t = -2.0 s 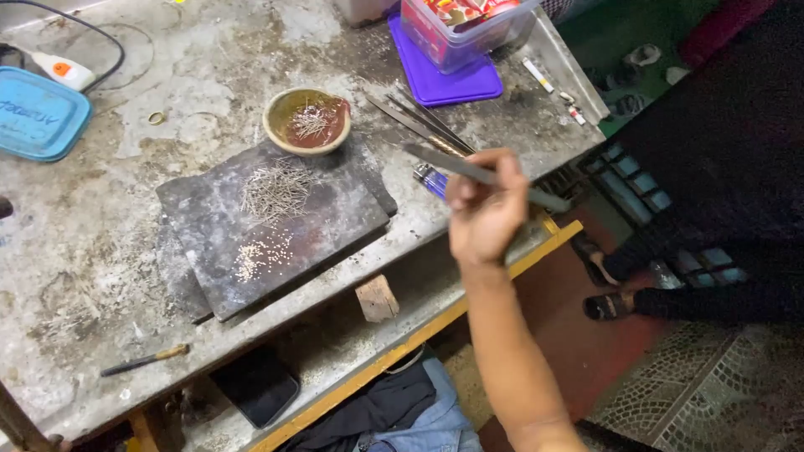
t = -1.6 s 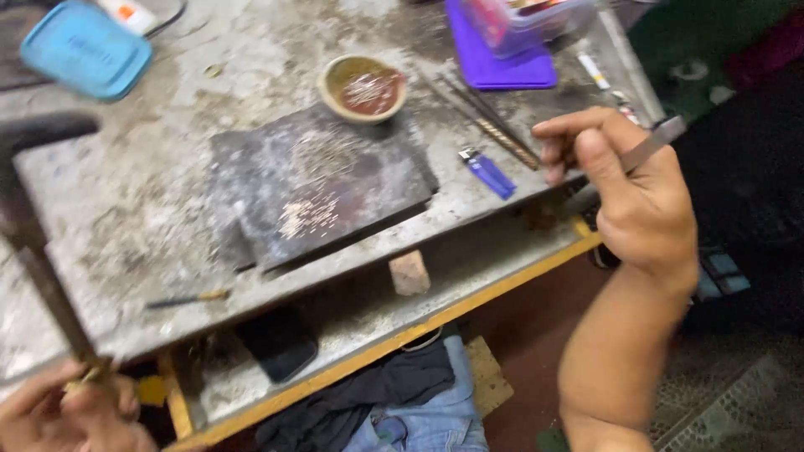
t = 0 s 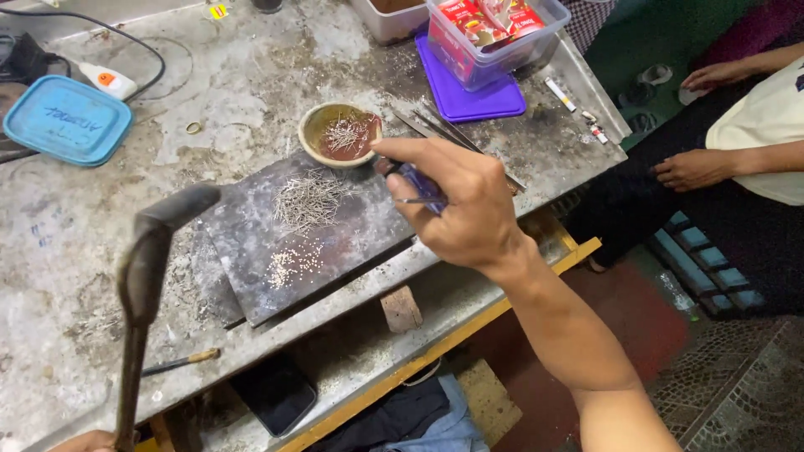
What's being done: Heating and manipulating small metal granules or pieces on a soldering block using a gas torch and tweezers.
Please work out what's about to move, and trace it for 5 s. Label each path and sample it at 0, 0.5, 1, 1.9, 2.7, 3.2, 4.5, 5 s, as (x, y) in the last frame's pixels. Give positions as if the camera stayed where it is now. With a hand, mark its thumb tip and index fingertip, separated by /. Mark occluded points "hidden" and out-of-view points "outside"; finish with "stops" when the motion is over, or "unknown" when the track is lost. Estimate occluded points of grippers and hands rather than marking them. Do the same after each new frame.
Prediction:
brass gas torch: hidden hidden (199, 288) (132, 324) (61, 379) (101, 383) (76, 387) (90, 381)
long steel tweezers: (415, 201) (369, 235) (345, 242) (455, 176) (533, 176) (461, 198) (421, 171) (372, 153)
blue disposable lighter: (417, 183) (358, 203) (338, 208) (441, 185) (422, 196) stops
right hand: (392, 176)/(375, 147) (330, 197)/(309, 176) (308, 204)/(307, 195) (424, 191)/(439, 163) (585, 147)/(546, 149) (451, 205)/(459, 191) (390, 182)/(409, 185) (357, 179)/(365, 182)

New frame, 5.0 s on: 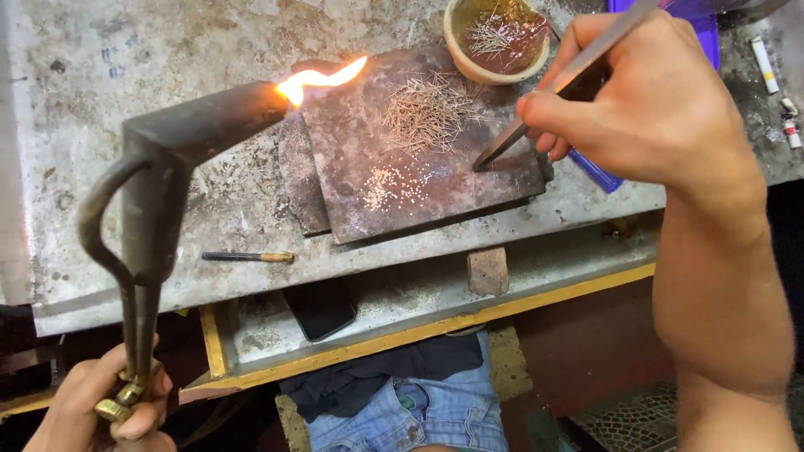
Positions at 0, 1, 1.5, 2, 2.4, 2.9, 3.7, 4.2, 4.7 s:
brass gas torch: (151, 245) (335, 307) (348, 328) (347, 340) stops
long steel tweezers: (572, 75) (572, 179) (569, 196) stops
left hand: (161, 398)/(174, 380) (193, 439)/(227, 361) outside/(226, 377) outside/(219, 386) outside/(221, 388) outside/(213, 388) outside/(220, 377) outside/(218, 380) outside/(214, 379)
right hand: (530, 108)/(542, 116) (557, 177)/(571, 175) (557, 192)/(571, 190) (556, 191)/(570, 190) (552, 195)/(572, 193) (552, 192)/(574, 190) (551, 193)/(569, 190) (551, 193)/(571, 190) (548, 194)/(564, 192)

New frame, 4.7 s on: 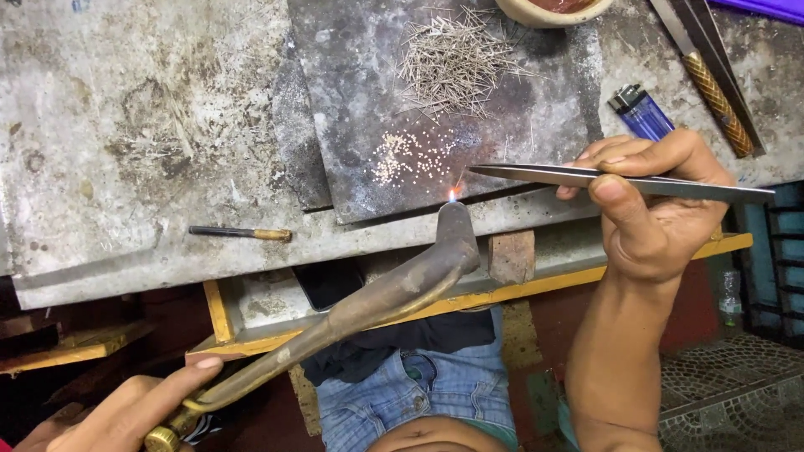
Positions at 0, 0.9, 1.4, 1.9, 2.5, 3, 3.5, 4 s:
brass gas torch: (352, 314) (349, 318) (140, 199) (108, 194) (140, 203) (329, 255) (350, 236) (353, 235)
long steel tweezers: (622, 182) (627, 180) (790, 14) (693, 140) (639, 60) (642, 153) (626, 151) (623, 154)
left hand: (176, 447)/(212, 355) (180, 448)/(208, 359) (146, 401)/(159, 354) (133, 398)/(153, 323) (139, 398)/(162, 371) (168, 379)/(216, 325) (218, 361)/(239, 301) (223, 363)/(242, 299)
right hand: (601, 178)/(621, 174) (614, 175)/(634, 168) outside (642, 119)/(673, 138) (589, 58)/(621, 85) (621, 142)/(644, 143) (611, 143)/(629, 148) (609, 143)/(628, 148)

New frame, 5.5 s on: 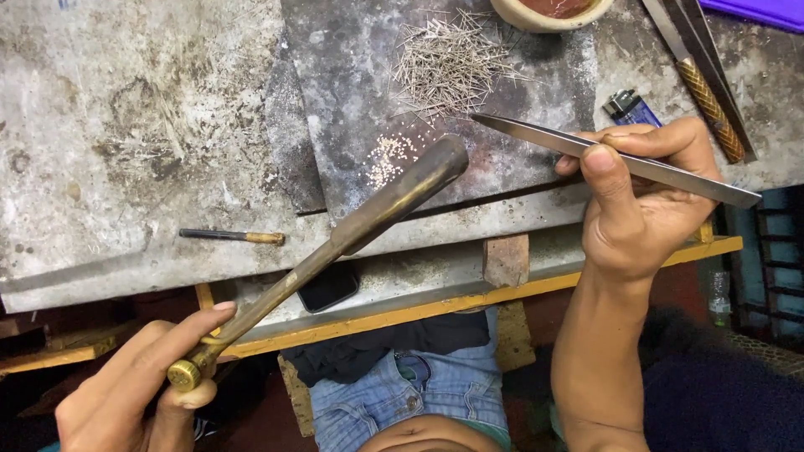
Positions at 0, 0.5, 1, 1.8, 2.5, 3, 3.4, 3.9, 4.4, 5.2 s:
brass gas torch: (342, 241) (344, 242) (343, 242) (344, 241) (344, 241) (167, 208) (117, 190) (144, 200) (171, 203) (159, 213)
long steel tweezers: (616, 158) (616, 158) (616, 158) (611, 160) (612, 160) (740, 55) (688, 131) (643, 119) (621, 113) (680, 166)
left hand: (201, 368)/(227, 305) (203, 372)/(229, 305) (191, 350)/(229, 307) (196, 344)/(231, 304) (194, 349)/(230, 305) (133, 403)/(160, 365) (125, 393)/(144, 321) (133, 402)/(159, 327) (136, 412)/(170, 371) (133, 411)/(172, 385)
right hand: (599, 144)/(619, 153) (598, 145)/(618, 153) (601, 146)/(622, 153) (593, 146)/(616, 155) (594, 147)/(617, 153) (698, 25)/(731, 37) (655, 115)/(714, 119) (602, 99)/(651, 104) (589, 85)/(626, 108) (643, 145)/(683, 162)

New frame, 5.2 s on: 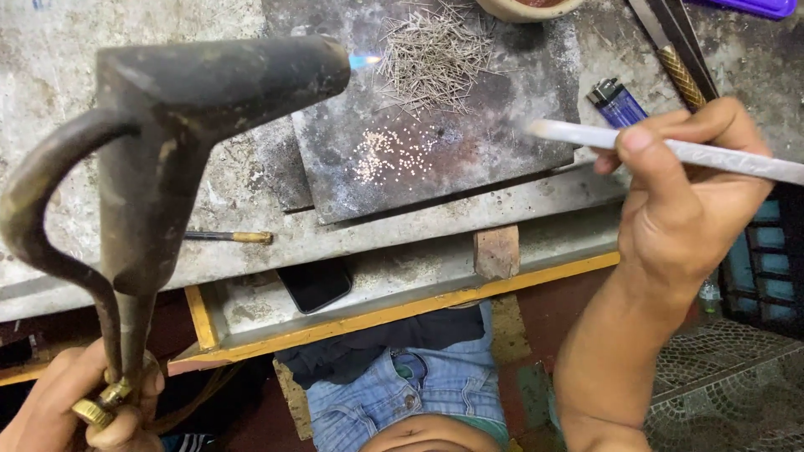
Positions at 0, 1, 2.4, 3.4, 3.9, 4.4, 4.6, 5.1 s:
brass gas torch: (144, 213) (167, 205) (330, 222) (333, 220) (332, 222) (262, 198) (248, 200) (263, 210)
long steel tweezers: (666, 149) (658, 100) (603, 140) (600, 140) (601, 140) (647, 121) (670, 112) (638, 200)
left hand: (123, 416)/(163, 388) (131, 421)/(171, 385) (208, 366)/(217, 292) (210, 361)/(220, 291) (207, 360)/(222, 294) (152, 342)/(181, 302) (145, 346)/(175, 305) (163, 356)/(184, 307)
right hand: (628, 129)/(668, 145) (625, 72)/(675, 97) (588, 129)/(610, 137) stops

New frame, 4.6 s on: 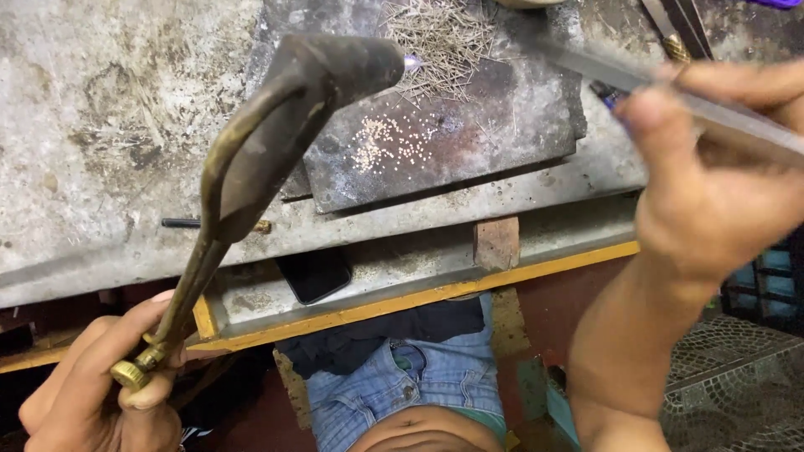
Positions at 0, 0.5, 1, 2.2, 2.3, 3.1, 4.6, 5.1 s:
brass gas torch: (245, 188) (261, 199) (322, 204) (349, 226) (350, 225) (347, 229) (338, 226) (152, 184)
long steel tweezers: (672, 100) (638, 191) (625, 178) (591, 161) (591, 161) (587, 162) (588, 160) (691, 14)
left hand: (142, 333)/(171, 293) (160, 343)/(180, 295) (206, 347)/(215, 287) (213, 347)/(225, 289) (213, 345)/(224, 288) (213, 349)/(222, 292) (181, 333)/(214, 290) (120, 396)/(145, 322)
right hand: (652, 84)/(710, 74) (580, 171)/(633, 173) (605, 161)/(639, 170) (581, 146)/(610, 156) (582, 146)/(611, 157) (578, 147)/(608, 158) (584, 143)/(612, 157) (672, 7)/(673, 35)

